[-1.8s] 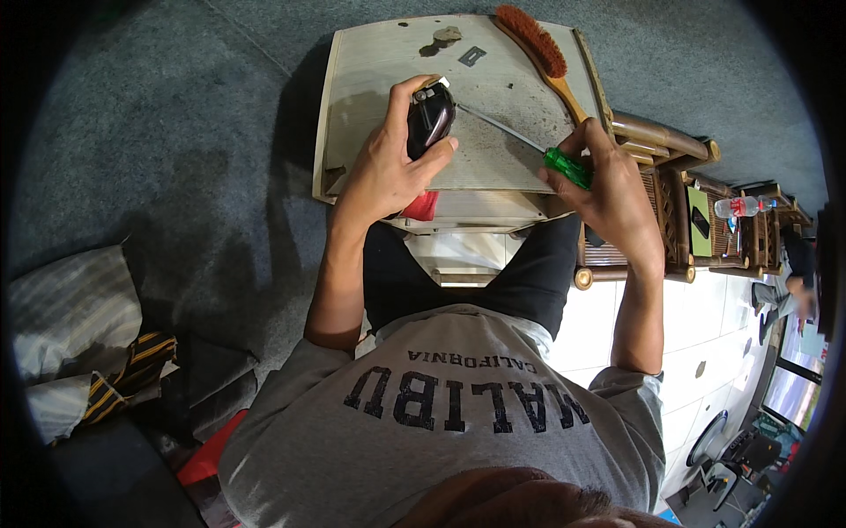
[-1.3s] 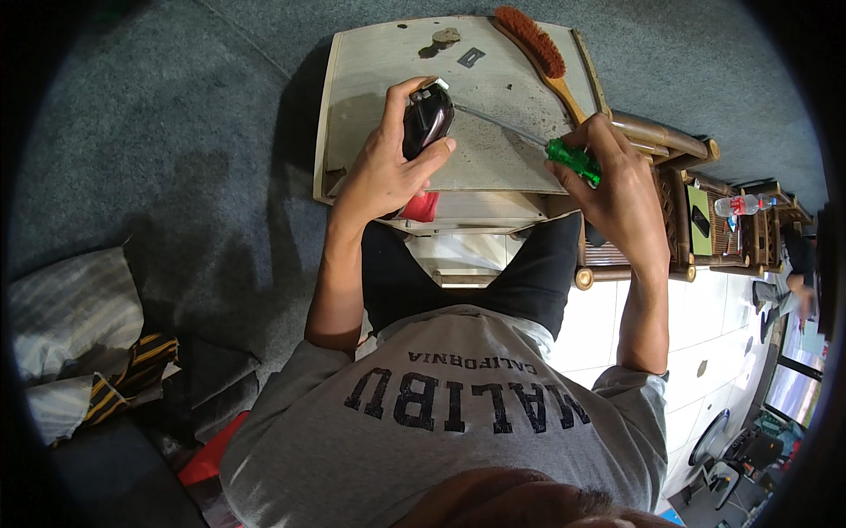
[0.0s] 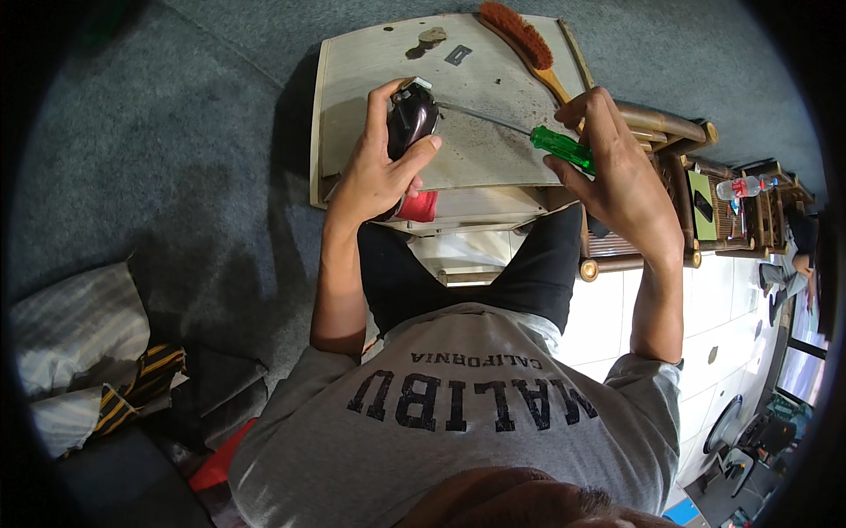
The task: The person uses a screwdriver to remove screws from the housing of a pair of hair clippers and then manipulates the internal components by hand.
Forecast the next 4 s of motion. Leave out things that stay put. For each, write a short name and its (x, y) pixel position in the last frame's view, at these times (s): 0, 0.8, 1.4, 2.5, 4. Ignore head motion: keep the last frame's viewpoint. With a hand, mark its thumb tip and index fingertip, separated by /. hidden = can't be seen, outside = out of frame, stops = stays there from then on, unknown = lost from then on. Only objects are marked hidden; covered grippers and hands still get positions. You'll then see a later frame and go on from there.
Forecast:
dark maroon hair clipper: (407, 132) (408, 133) (407, 135) (403, 133) (359, 136)
green-handled screwdriver: (524, 132) (524, 128) (520, 132) (517, 120) (454, 110)
left hand: (440, 140)/(412, 87) (439, 141)/(412, 91) (438, 142)/(412, 90) (434, 138)/(407, 89) (349, 94)/(362, 103)
right hand: (554, 146)/(563, 127) (544, 145)/(560, 131) (541, 153)/(562, 133) (529, 137)/(542, 122) (427, 136)/(432, 131)

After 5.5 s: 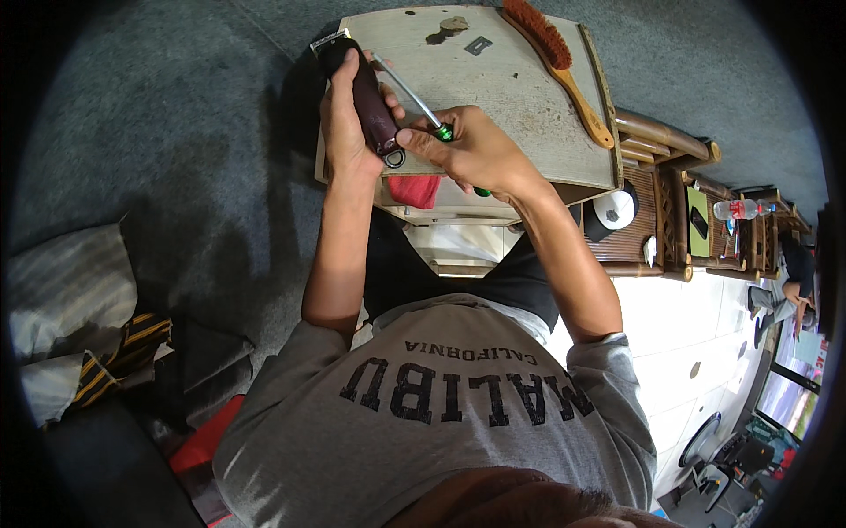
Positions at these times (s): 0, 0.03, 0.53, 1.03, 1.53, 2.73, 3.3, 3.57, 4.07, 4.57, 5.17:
dark maroon hair clipper: (365, 95) (365, 94) (378, 86) (369, 79) (372, 80) (386, 70) (393, 68) (395, 68) (389, 70) (386, 73) (379, 76)
green-handled screwdriver: (432, 119) (434, 118) (449, 109) (499, 124) (496, 140) (498, 129) (497, 112) (498, 116) (498, 121) (495, 97) (492, 97)
left hand: (343, 54)/(373, 57) (341, 52)/(373, 53) (360, 46)/(380, 58) (378, 47)/(376, 60) (391, 50)/(385, 59) (419, 58)/(402, 63) (425, 68)/(405, 62) (426, 68)/(408, 66) (423, 68)/(402, 64) (415, 69)/(396, 66) (410, 69)/(394, 66)
right hand: (400, 140)/(408, 146) (402, 138)/(409, 145) (413, 114)/(425, 118) (511, 144)/(500, 117) (520, 158)/(502, 137) (520, 134)/(524, 113) (517, 122)/(521, 89) (505, 118)/(523, 96) (526, 123)/(521, 93) (520, 97)/(524, 65) (514, 94)/(543, 71)

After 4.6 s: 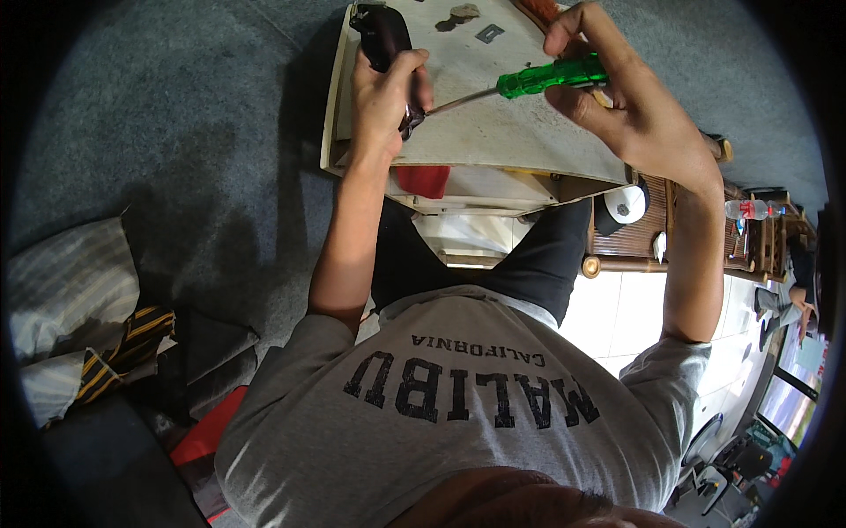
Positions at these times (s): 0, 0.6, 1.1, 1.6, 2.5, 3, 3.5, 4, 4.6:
dark maroon hair clipper: (395, 59) (388, 62) (388, 65) (379, 72) (387, 68) stops
green-handled screwdriver: (510, 86) (507, 85) (501, 78) (494, 75) (494, 82) (491, 85) (500, 74) (489, 78) (486, 82)
left hand: (426, 55)/(406, 53) (421, 55)/(404, 52) (414, 53)/(405, 45) (399, 50)/(400, 35) (413, 53)/(397, 56) (411, 53)/(401, 50) (412, 53)/(400, 50) (403, 54)/(403, 43) (413, 54)/(406, 34)
right hand: (537, 87)/(541, 53) (530, 83)/(560, 61) (525, 92)/(546, 57) (521, 66)/(549, 38) (515, 74)/(564, 59) (508, 74)/(563, 66) (512, 80)/(557, 60) (516, 100)/(546, 66) (500, 71)/(550, 53)

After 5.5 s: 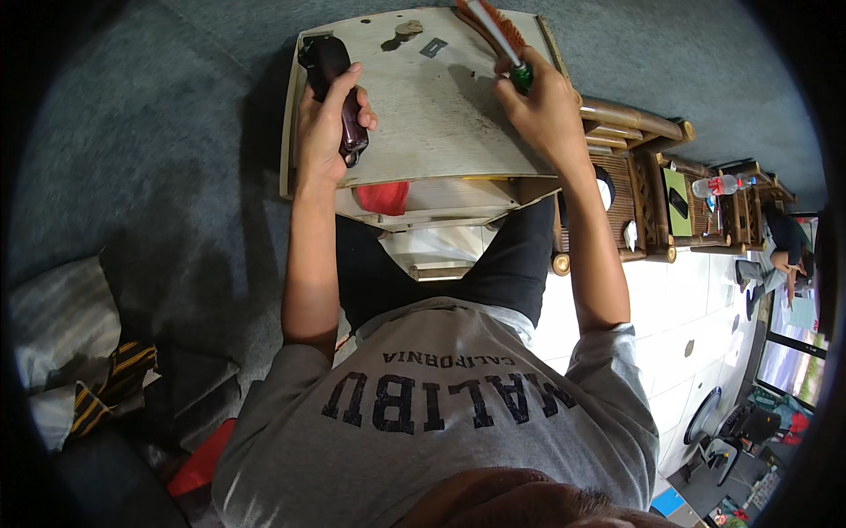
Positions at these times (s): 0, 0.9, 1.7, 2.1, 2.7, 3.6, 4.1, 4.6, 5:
dark maroon hair clipper: (337, 96) (342, 101) (339, 102) (338, 99) (338, 98) (340, 101) (343, 107) stops
green-handled screwdriver: (513, 61) (455, 86) (388, 127) (379, 124) (377, 129) (381, 131) (396, 115) (382, 117) (384, 111)
left hand: (357, 68)/(358, 67) (328, 57)/(348, 78) (313, 62)/(349, 82) (313, 61)/(344, 79) (314, 63)/(340, 80) (312, 61)/(345, 83) (314, 60)/(353, 91) (303, 62)/(346, 85) (306, 59)/(347, 85)
right hand: (499, 79)/(505, 62) (415, 106)/(416, 96) (358, 141)/(367, 125) (358, 141)/(369, 126) (366, 141)/(369, 121) (370, 146)/(370, 122) (367, 133)/(366, 123) (369, 139)/(373, 134) (367, 134)/(371, 126)

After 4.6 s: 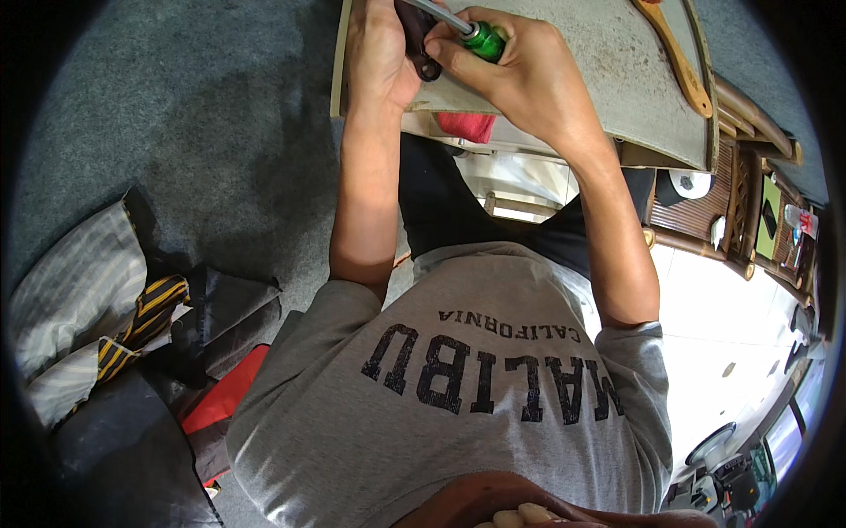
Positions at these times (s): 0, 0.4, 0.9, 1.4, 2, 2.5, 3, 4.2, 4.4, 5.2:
dark maroon hair clipper: (415, 24) (416, 20) (419, 25) (417, 28) (419, 27) (419, 28) (418, 38) (415, 13) (413, 4) (412, 7)
green-handled screwdriver: (469, 30) (472, 23) (471, 29) (466, 37) (466, 33) (465, 28) (455, 32) (458, 37) (459, 36) (454, 44)

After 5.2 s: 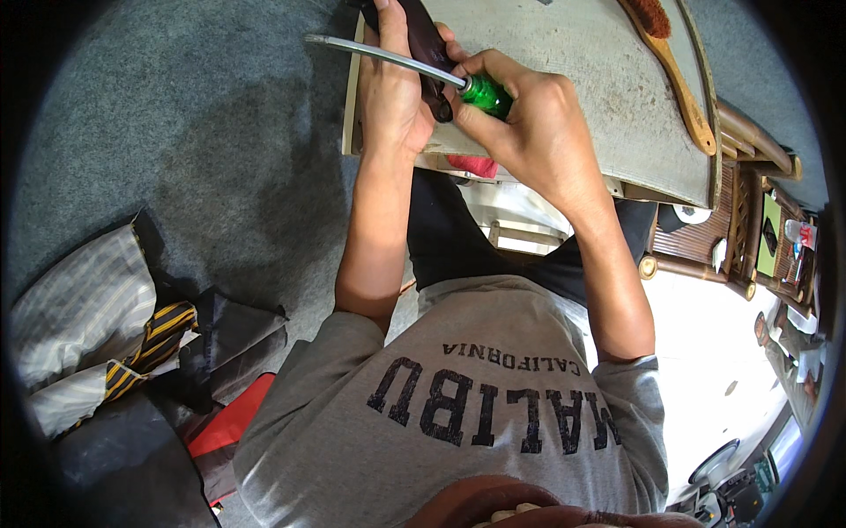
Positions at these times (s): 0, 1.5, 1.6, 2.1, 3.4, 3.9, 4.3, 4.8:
green-handled screwdriver: (465, 84) (470, 71) (469, 71) (469, 69) (466, 60) (474, 46) stops
left hand: outside/(427, 23) outside/(424, 19) outside/(423, 19) outside/(424, 20) outside/(431, 22) (407, 11)/(430, 10) outside/(433, 8) outside/(435, 21)
right hand: (458, 109)/(465, 76) (451, 92)/(463, 72) (451, 91)/(462, 72) (449, 95)/(462, 80) (447, 96)/(472, 94) (447, 81)/(467, 77) (446, 83)/(471, 78) (448, 88)/(468, 82)

